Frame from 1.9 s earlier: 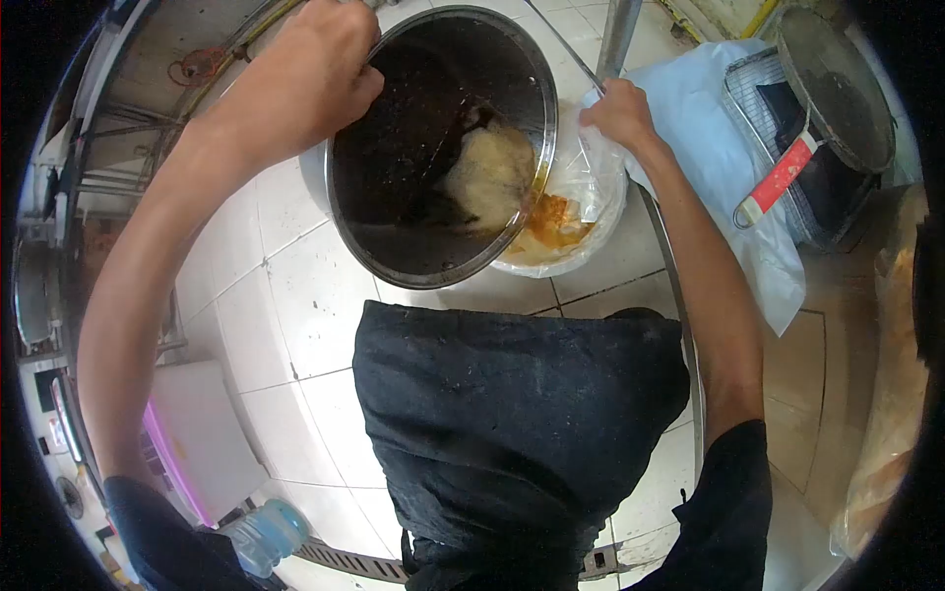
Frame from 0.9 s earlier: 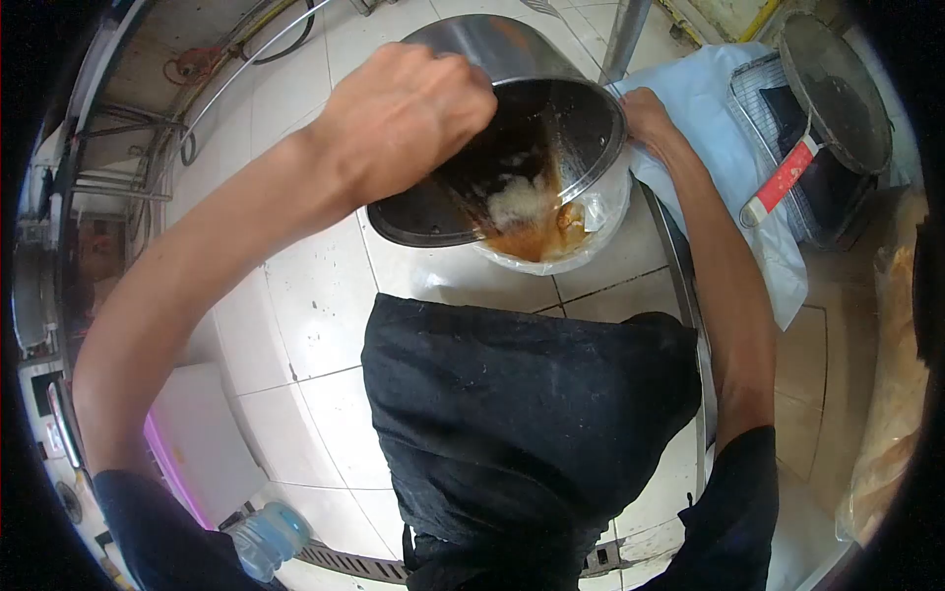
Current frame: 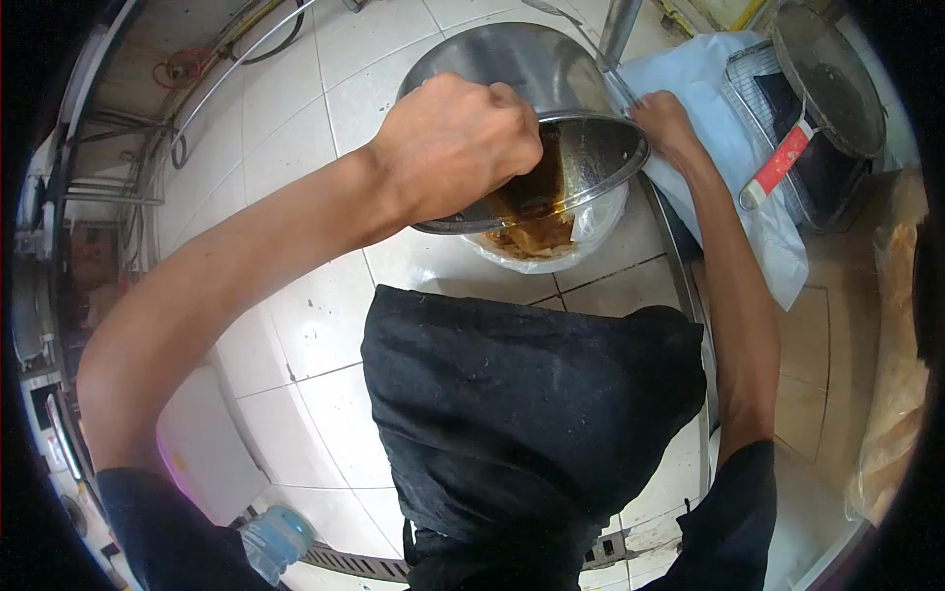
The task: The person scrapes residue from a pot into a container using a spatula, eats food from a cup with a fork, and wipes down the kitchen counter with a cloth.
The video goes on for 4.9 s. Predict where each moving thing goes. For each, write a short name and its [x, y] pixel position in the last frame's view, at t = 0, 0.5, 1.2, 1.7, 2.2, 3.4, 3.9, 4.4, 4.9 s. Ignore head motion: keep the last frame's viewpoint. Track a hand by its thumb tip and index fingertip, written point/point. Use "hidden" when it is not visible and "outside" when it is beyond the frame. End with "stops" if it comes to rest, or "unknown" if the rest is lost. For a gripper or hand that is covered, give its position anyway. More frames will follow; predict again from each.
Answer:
stainless steel pot: [520, 121] [515, 136] [532, 154] [539, 154] [534, 158] [536, 173] [534, 173] [530, 168] [526, 175]
slotted metal spatula: [602, 62] [728, 356] [612, 176] [567, 190] [593, 265] [591, 242] [521, 235] [509, 250] [527, 244]
left hand: [495, 136]/[496, 119] [494, 135]/[493, 123] [489, 127]/[490, 114] [501, 142]/[504, 127] [502, 153]/[494, 148] [485, 127]/[476, 117] [476, 124]/[462, 116] [454, 121]/[438, 113] [462, 123]/[447, 112]
right hand: [625, 113]/[639, 122] [730, 412]/[739, 371] [657, 258]/[649, 209] [579, 206]/[589, 209] [632, 361]/[624, 318] [584, 290]/[585, 261] [515, 312]/[532, 258] [536, 323]/[535, 277] [526, 322]/[541, 265]

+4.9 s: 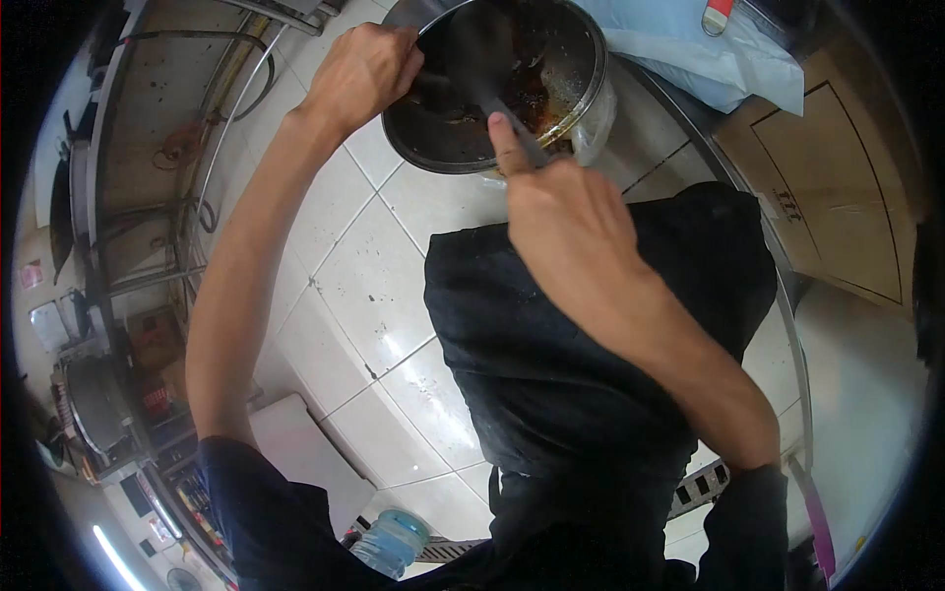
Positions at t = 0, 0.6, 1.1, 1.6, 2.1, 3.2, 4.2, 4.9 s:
slotted metal spatula: [499, 112] [483, 112] [589, 105] [527, 93] [523, 168] [534, 125] [584, 201] [537, 134]
left hand: [416, 53]/[401, 52] [435, 72]/[423, 69] [449, 72]/[433, 71] [427, 79]/[411, 80] [425, 70]/[409, 73] [454, 113]/[444, 107] [469, 144]/[458, 145] [465, 142]/[454, 144]
right hand: [529, 184]/[523, 129] [515, 149]/[513, 142] [592, 183]/[593, 144] [503, 153]/[515, 124] [534, 232]/[533, 184] [555, 154]/[551, 145] [608, 272]/[607, 242] [565, 184]/[552, 143]

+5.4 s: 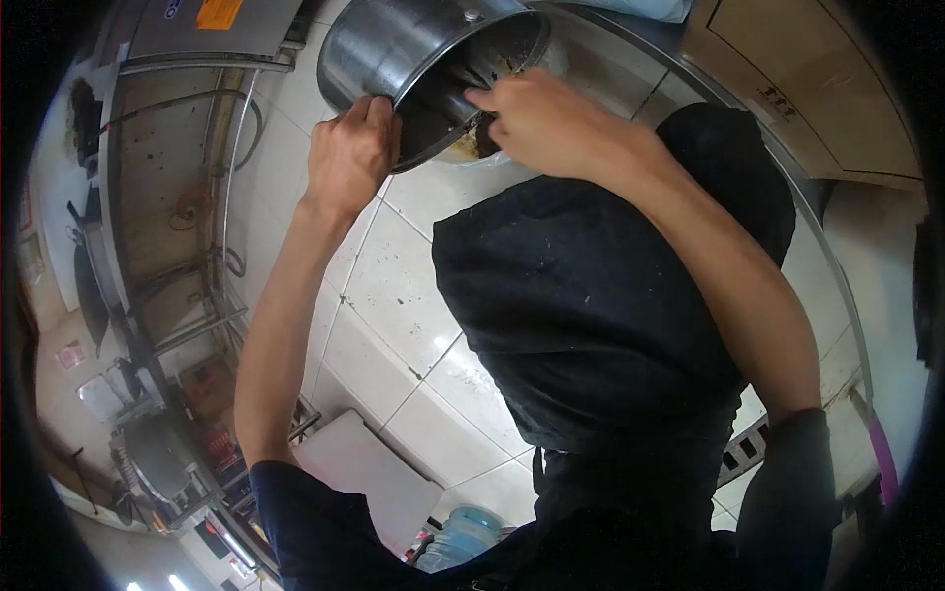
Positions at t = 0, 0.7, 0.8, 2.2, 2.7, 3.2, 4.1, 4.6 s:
stainless steel pot: [428, 71] [426, 77] [425, 78] hidden hidden [381, 67] [93, 211] hidden
slotted metal spatula: [464, 86] [474, 91] [474, 97] hidden hidden [514, 173] [549, 74] hidden
right hand: [514, 121]/[487, 96] [486, 151]/[492, 139] [492, 171]/[493, 156] unknown

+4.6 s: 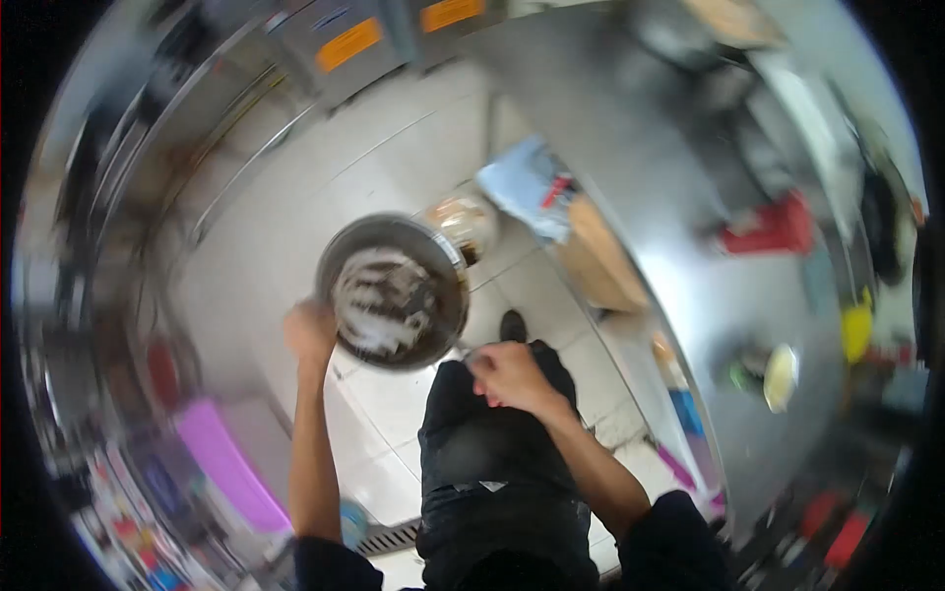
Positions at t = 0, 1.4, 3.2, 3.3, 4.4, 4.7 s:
stainless steel pot: [391, 291] [662, 494] [765, 566] stops
instant noodle cup with foil lid: [777, 378] [777, 378] [840, 516] [744, 380] [796, 324] [861, 335]
small plastic fork: hidden [590, 246] hidden [745, 425] [839, 309] hidden
left hand: [328, 307]/[322, 315] [634, 466]/[609, 454] outside/[485, 589] [342, 410]/[342, 391] [762, 378]/[778, 289] [827, 378]/[860, 283]
right hand: [476, 363]/[478, 376] outside [815, 517]/[837, 504] [691, 393]/[761, 378] [829, 365]/[831, 373] [873, 367]/[871, 373]

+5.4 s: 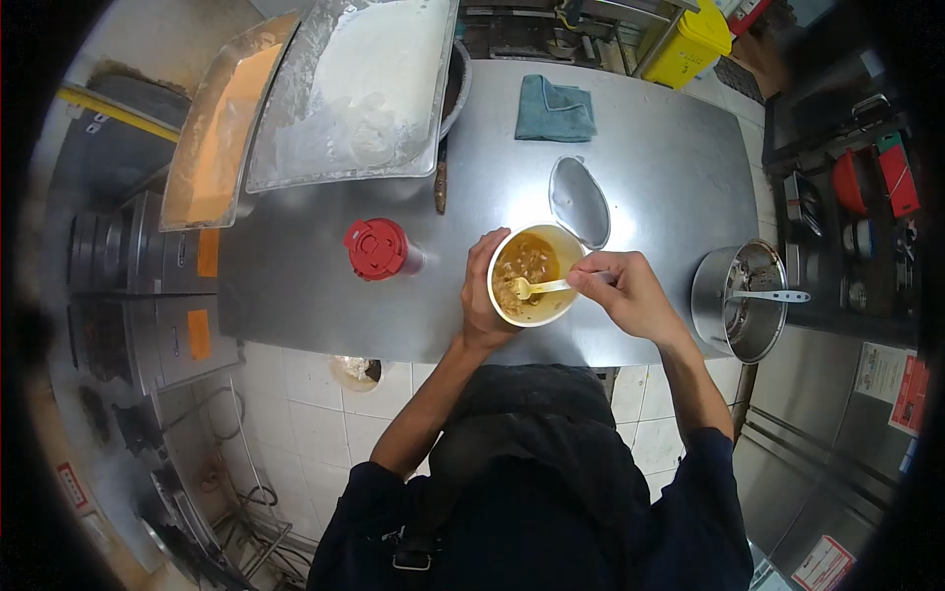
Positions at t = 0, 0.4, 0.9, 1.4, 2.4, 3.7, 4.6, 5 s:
instant noodle cup with foil lid: [536, 275] [548, 279] [581, 361] [568, 304] [559, 306] [558, 354] [394, 397] [387, 358]
small plastic fork: [552, 285] [570, 281] [636, 351] [579, 270] [593, 322] [575, 323] [404, 360] [394, 326]
red lidded drink bottle: [381, 250] [381, 250] [381, 250] [381, 250] [381, 250] [381, 250] [357, 248] [303, 236]
left hand: [545, 295]/[502, 241] [560, 307]/[504, 237] [586, 362]/[528, 256] [582, 330]/[513, 240] [570, 339]/[492, 251] [538, 368]/[477, 287] [389, 404]/[332, 403] [374, 361]/[332, 364]
right hand: [573, 278]/[572, 282] [604, 262]/[602, 272] [705, 284]/[695, 287] [626, 260]/[629, 259] [643, 283]/[629, 296] [580, 349]/[591, 312] [367, 279]/[365, 243] [316, 264]/[310, 229]

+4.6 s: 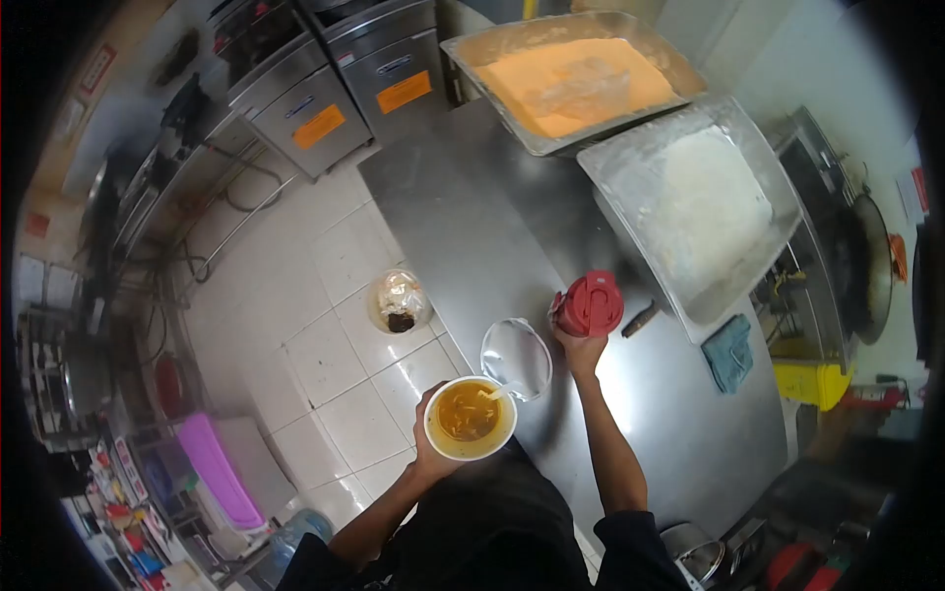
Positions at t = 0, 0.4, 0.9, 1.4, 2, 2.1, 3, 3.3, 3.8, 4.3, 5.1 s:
instant noodle cup with foil lid: [470, 418] [490, 381] [534, 355] [556, 332] [556, 337] [556, 337] hidden hidden hidden hidden hidden
small plastic fork: [495, 394] [508, 359] [554, 335] [560, 327] [566, 318] [566, 318] hidden hidden hidden hidden hidden
red lidded drink bottle: [588, 307] [564, 242] [553, 212] [553, 212] [553, 212] [553, 212] [553, 212] [553, 212] hidden hidden hidden
blue-green cleaning cloth: [728, 353] [728, 353] [728, 353] [728, 353] [734, 353] [719, 368] [424, 170] [369, 207] [198, 263] [187, 193] [220, 93]
left hand: [494, 443]/[449, 389] [509, 395]/[472, 353] [543, 374]/[513, 326] [547, 359]/[526, 313] [409, 452]/[411, 447] [408, 451]/[415, 443] [333, 463]/[351, 458] [315, 442]/[325, 431] [175, 272]/[180, 270] [170, 210]/[166, 206] [174, 214]/[178, 221]
right hand: [555, 325]/[583, 302] [532, 261]/[560, 235] [552, 258]/[565, 237] [556, 479]/[558, 470] [713, 358]/[728, 352] [701, 381]/[714, 370] [421, 196]/[425, 180] [383, 215]/[384, 205] [221, 251]/[216, 260] [209, 185]/[205, 192] [217, 98]/[228, 84]

